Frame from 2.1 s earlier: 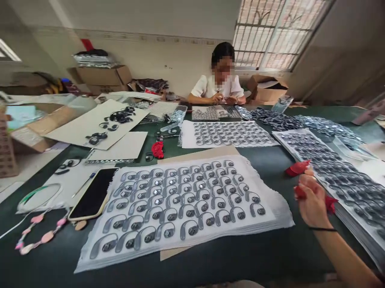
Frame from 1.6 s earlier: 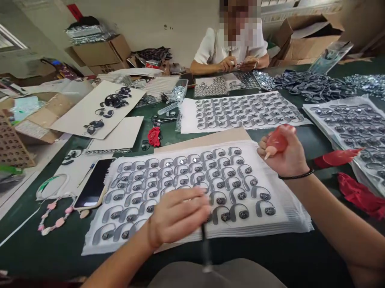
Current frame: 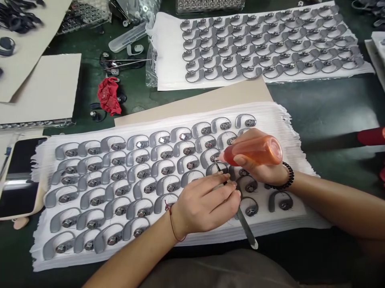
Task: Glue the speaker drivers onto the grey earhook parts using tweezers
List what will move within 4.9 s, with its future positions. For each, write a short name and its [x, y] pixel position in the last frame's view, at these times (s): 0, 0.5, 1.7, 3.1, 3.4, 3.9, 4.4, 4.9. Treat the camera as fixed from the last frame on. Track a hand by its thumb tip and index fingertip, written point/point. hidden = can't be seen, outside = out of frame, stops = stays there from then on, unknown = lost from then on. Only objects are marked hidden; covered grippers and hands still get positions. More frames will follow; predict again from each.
red translucent glue bottle: [253, 151] [251, 155] [253, 157] [258, 158] [260, 154] [264, 152] [260, 155] [257, 158]
black tweezers: [237, 208] [237, 207] [237, 207] [227, 207] [208, 200] [193, 185] [190, 180] [189, 177]
left hand: [234, 196]/[238, 197] [233, 195]/[237, 195] [234, 194]/[237, 195] [224, 192]/[231, 191] [211, 179]/[223, 181] [208, 171]/[217, 175] [207, 169]/[215, 172] [207, 168]/[214, 171]
right hand: [228, 157]/[244, 166] [226, 162]/[243, 167] [232, 162]/[238, 153] [234, 160]/[241, 158] [235, 156]/[240, 156] [238, 154]/[240, 157] unknown

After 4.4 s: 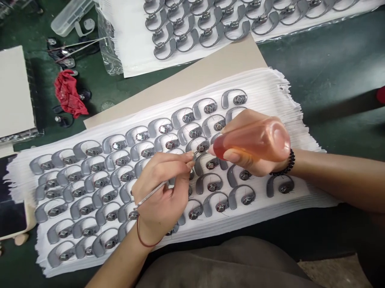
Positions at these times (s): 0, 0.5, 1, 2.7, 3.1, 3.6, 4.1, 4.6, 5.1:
red translucent glue bottle: [244, 144] [241, 147] [241, 150] hidden [245, 25] [218, 100] [214, 107] [219, 120] [224, 128]
black tweezers: [164, 184] [163, 181] [164, 181] [201, 207] [208, 203] [204, 182] [204, 183] [199, 183] [192, 183]
left hand: [188, 166]/[192, 171] [187, 165]/[191, 170] [187, 166]/[189, 170] [200, 188]/[213, 191] [205, 191]/[217, 191] [205, 173]/[213, 173] [203, 174]/[212, 175] [200, 172]/[209, 174] [191, 173]/[205, 176]

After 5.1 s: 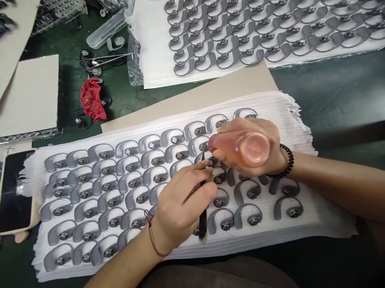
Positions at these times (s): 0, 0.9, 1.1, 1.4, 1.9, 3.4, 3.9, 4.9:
red translucent glue bottle: [239, 147] [241, 145] [241, 145] [242, 146] [243, 152] [230, 187] [242, 155] [245, 141]
black tweezers: [203, 198] [178, 190] [178, 189] [173, 185] [167, 173] [164, 163] [160, 164] [164, 168]
left hand: [203, 187]/[216, 193] [190, 175]/[201, 183] [190, 174]/[200, 183] [188, 171]/[198, 181] [185, 164]/[193, 174] [185, 159]/[188, 168] [187, 159]/[188, 167] [187, 161]/[191, 170]
right hand: [215, 152]/[224, 146] [218, 153]/[222, 145] [217, 153]/[222, 147] [218, 155]/[221, 146] [211, 166]/[215, 151] [215, 177]/[219, 176] [215, 169]/[222, 152] [216, 158]/[217, 151]

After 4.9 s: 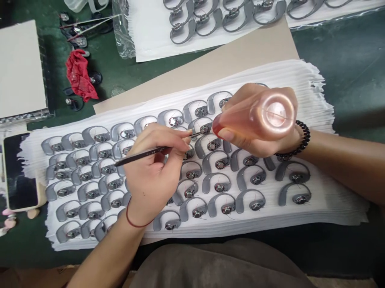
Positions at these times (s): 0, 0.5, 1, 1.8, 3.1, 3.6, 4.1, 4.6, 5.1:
red translucent glue bottle: [254, 117] [303, 15] [250, 70] [234, 102] [242, 97] [246, 90] [265, 86] [235, 119] [231, 136]
black tweezers: [158, 150] [140, 145] [202, 164] [201, 159] [197, 156] [192, 157] [179, 153] [151, 132] [163, 139]
left hand: [185, 143]/[188, 152] [174, 142]/[170, 146] [210, 159]/[214, 164] [207, 153]/[211, 161] [197, 150]/[209, 157] [193, 149]/[206, 156] [185, 143]/[198, 150] [176, 124]/[177, 132] [174, 133]/[181, 140]
right hand: [218, 139]/[219, 130] outside/[274, 52] [221, 83]/[225, 91] [208, 120]/[211, 116] [212, 110]/[216, 108] [216, 104]/[219, 103] [222, 102]/[225, 111] [207, 135]/[215, 115] [210, 139]/[208, 123]

